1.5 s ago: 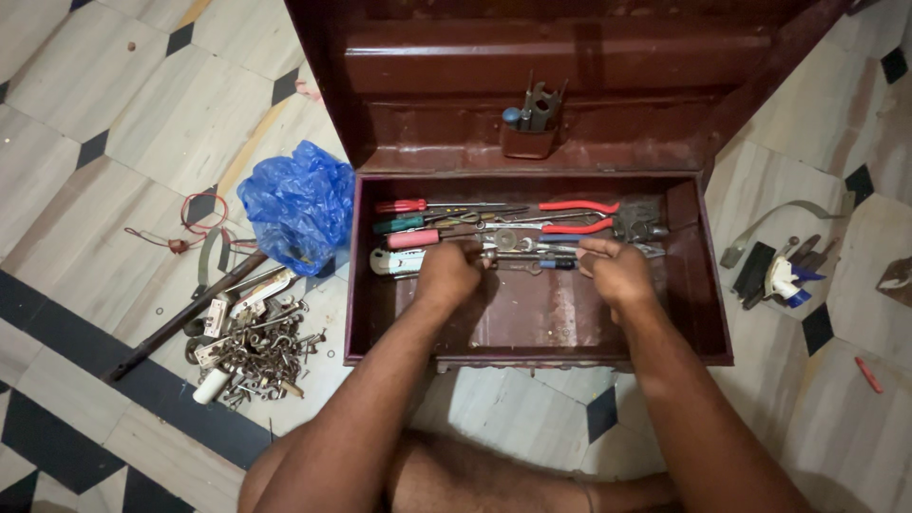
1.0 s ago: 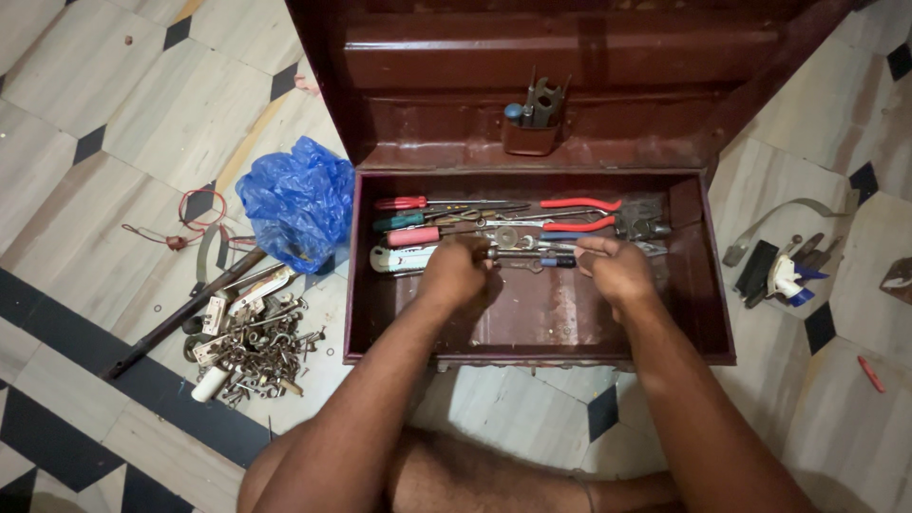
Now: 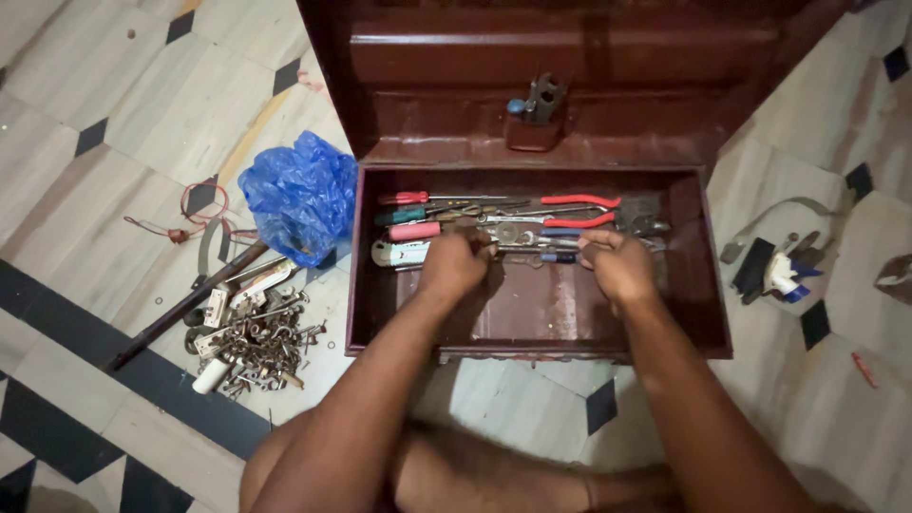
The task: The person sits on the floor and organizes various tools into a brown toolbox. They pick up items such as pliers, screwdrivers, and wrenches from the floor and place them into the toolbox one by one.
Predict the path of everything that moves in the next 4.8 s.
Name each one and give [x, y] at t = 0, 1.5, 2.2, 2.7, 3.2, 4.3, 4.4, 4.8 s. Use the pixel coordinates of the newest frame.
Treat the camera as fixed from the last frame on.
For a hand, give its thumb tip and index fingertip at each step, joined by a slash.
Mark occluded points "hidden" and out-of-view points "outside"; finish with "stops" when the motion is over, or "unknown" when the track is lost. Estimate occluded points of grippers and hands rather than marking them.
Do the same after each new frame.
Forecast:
white and blue spray nozzle: [784, 276] [835, 276] [783, 272] [853, 266] [890, 319] [466, 218] [448, 210] [436, 218]
left hand: [490, 251]/[486, 246] [821, 271]/[813, 292] [798, 299]/[773, 277] [845, 304]/[827, 268] [865, 350]/[842, 283] [412, 212]/[411, 199] [421, 208]/[431, 212] [427, 229]/[424, 219]
right hand: [582, 244]/[580, 237] outside [784, 285]/[772, 284] [872, 287]/[863, 284] outside [481, 228]/[485, 212] [465, 227]/[464, 210] [456, 242]/[452, 218]

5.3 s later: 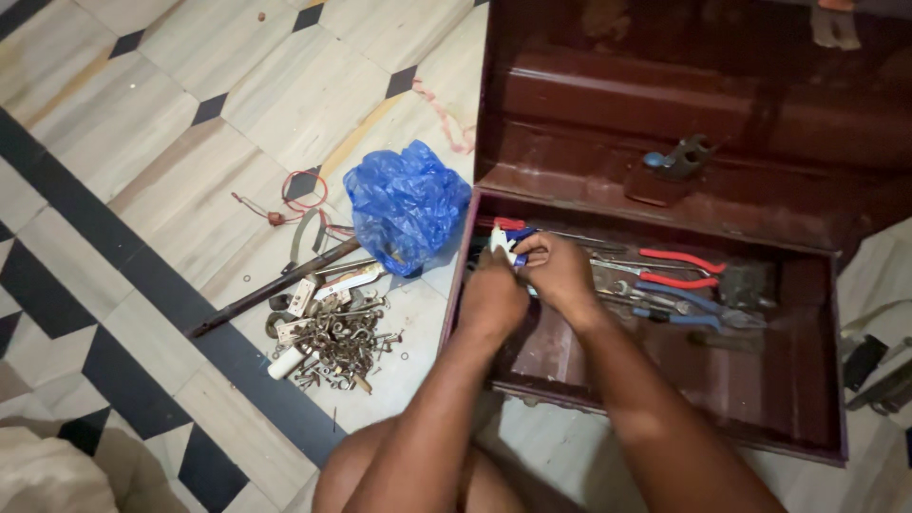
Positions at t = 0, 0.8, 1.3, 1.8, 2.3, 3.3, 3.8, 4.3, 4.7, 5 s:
white and blue spray nozzle: [506, 245] [496, 238] [504, 239] [567, 268] [568, 268] [577, 272] stops
flat metal file: [911, 374] [911, 374] [911, 374] [911, 374] [911, 374] [911, 374] [911, 374] [911, 374] [895, 379] [872, 368]
left hand: [511, 277]/[495, 247] [513, 294]/[484, 255] [518, 281]/[502, 260] [542, 290]/[551, 269] [541, 283]/[553, 264] [559, 268]/[554, 263] [788, 401]/[760, 380] outside outside outside
right hand: [518, 269]/[517, 252] [511, 258]/[512, 236] [518, 267]/[516, 251] [568, 289]/[566, 276] [594, 282]/[602, 266] [614, 290]/[620, 272] [873, 443]/[857, 395] outside outside outside

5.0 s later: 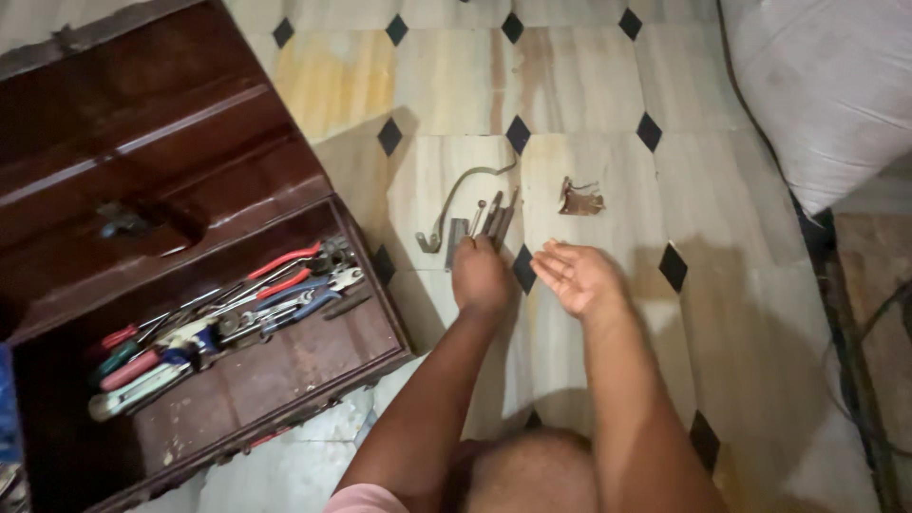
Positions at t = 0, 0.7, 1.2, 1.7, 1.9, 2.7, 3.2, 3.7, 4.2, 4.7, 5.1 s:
flat metal file: [500, 228] [539, 280] [424, 318] [268, 368] [233, 374] [261, 312] [290, 297] stops
left hand: [493, 256]/[488, 247] [523, 315]/[533, 303] [378, 385]/[370, 361] [131, 412]/[178, 419] [111, 404]/[155, 419] [174, 354]/[158, 339] [214, 335]/[212, 322] [214, 337]/[221, 319] [221, 337]/[227, 325] [225, 329]/[235, 321] [213, 331]/[221, 316]
right hand: [557, 247]/[549, 247] [552, 246]/[544, 247] [479, 287]/[459, 281] [287, 375]/[313, 376] [236, 392]/[271, 389] [276, 286]/[287, 297] [327, 284]/[321, 280] [325, 291]/[317, 281] [337, 290]/[328, 282] stops

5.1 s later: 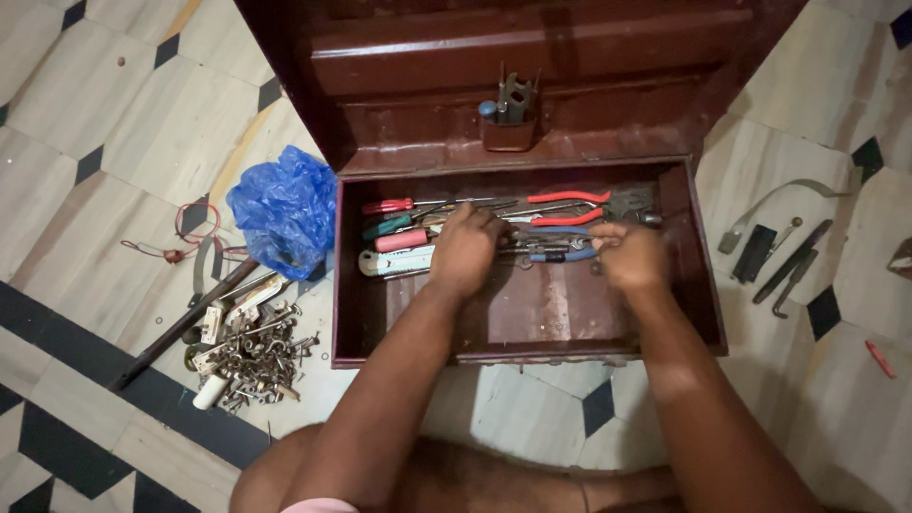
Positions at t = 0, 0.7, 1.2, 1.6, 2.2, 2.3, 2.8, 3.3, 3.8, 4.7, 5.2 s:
left hand: [490, 239]/[500, 228] [492, 243]/[497, 239] [508, 241]/[495, 242] [498, 243]/[496, 240] [515, 239]/[491, 223] [518, 243]/[493, 226] [511, 291]/[486, 272] outside/[395, 423] outside [153, 345]/[134, 340] [151, 347]/[128, 343]
right hand: [597, 246]/[589, 232] [595, 259]/[585, 234] [601, 251]/[589, 233] [599, 249]/[587, 235] [585, 245]/[588, 236] [582, 241]/[588, 234] [596, 270]/[595, 253] [658, 420]/[608, 333] [151, 393]/[178, 356] [227, 279]/[213, 267] [211, 303]/[199, 280]

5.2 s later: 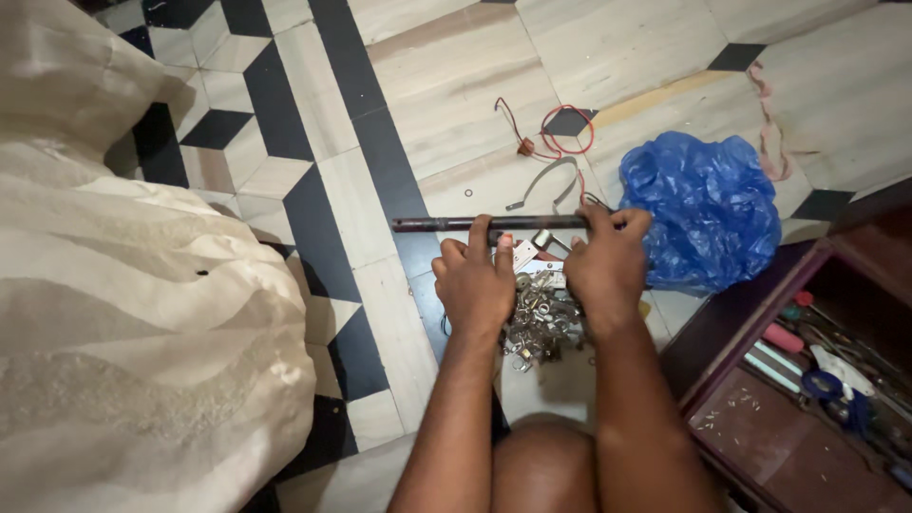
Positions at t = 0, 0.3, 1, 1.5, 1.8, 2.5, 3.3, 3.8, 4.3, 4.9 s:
long dark metal pipe: [534, 222] [535, 228] [508, 231] [529, 252] [560, 295] outside outside outside outside outside
left hand: [509, 242]/[486, 217] [503, 243]/[485, 219] [468, 234]/[441, 218] [461, 246]/[422, 242] [523, 301]/[478, 281] outside outside outside outside outside
right hand: [578, 243]/[585, 214] [581, 244]/[579, 218] [533, 243]/[542, 231] [550, 281]/[553, 250] [638, 380]/[658, 334] outside outside outside outside outside

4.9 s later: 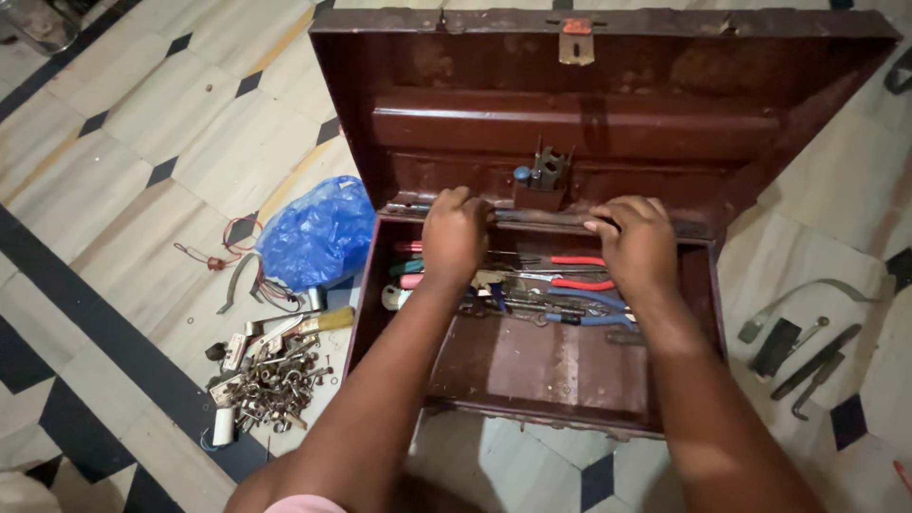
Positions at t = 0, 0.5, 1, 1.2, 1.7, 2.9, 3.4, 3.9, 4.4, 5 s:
left hand: [484, 217]/[487, 210] [483, 217]/[485, 212] [512, 229]/[503, 210] [512, 278]/[493, 263] [497, 449]/[474, 416] [191, 385]/[177, 371] [231, 391]/[209, 366] [212, 379]/[192, 354] [220, 366]/[194, 345] [233, 371]/[206, 340]
right hand: [591, 221]/[597, 208] [599, 218]/[602, 210] [595, 218]/[612, 192] [600, 257]/[625, 221] [547, 434]/[557, 398] [237, 362]/[243, 324] [217, 378]/[227, 343] [225, 368]/[232, 339] [223, 355]/[229, 340] [223, 366]/[225, 345]

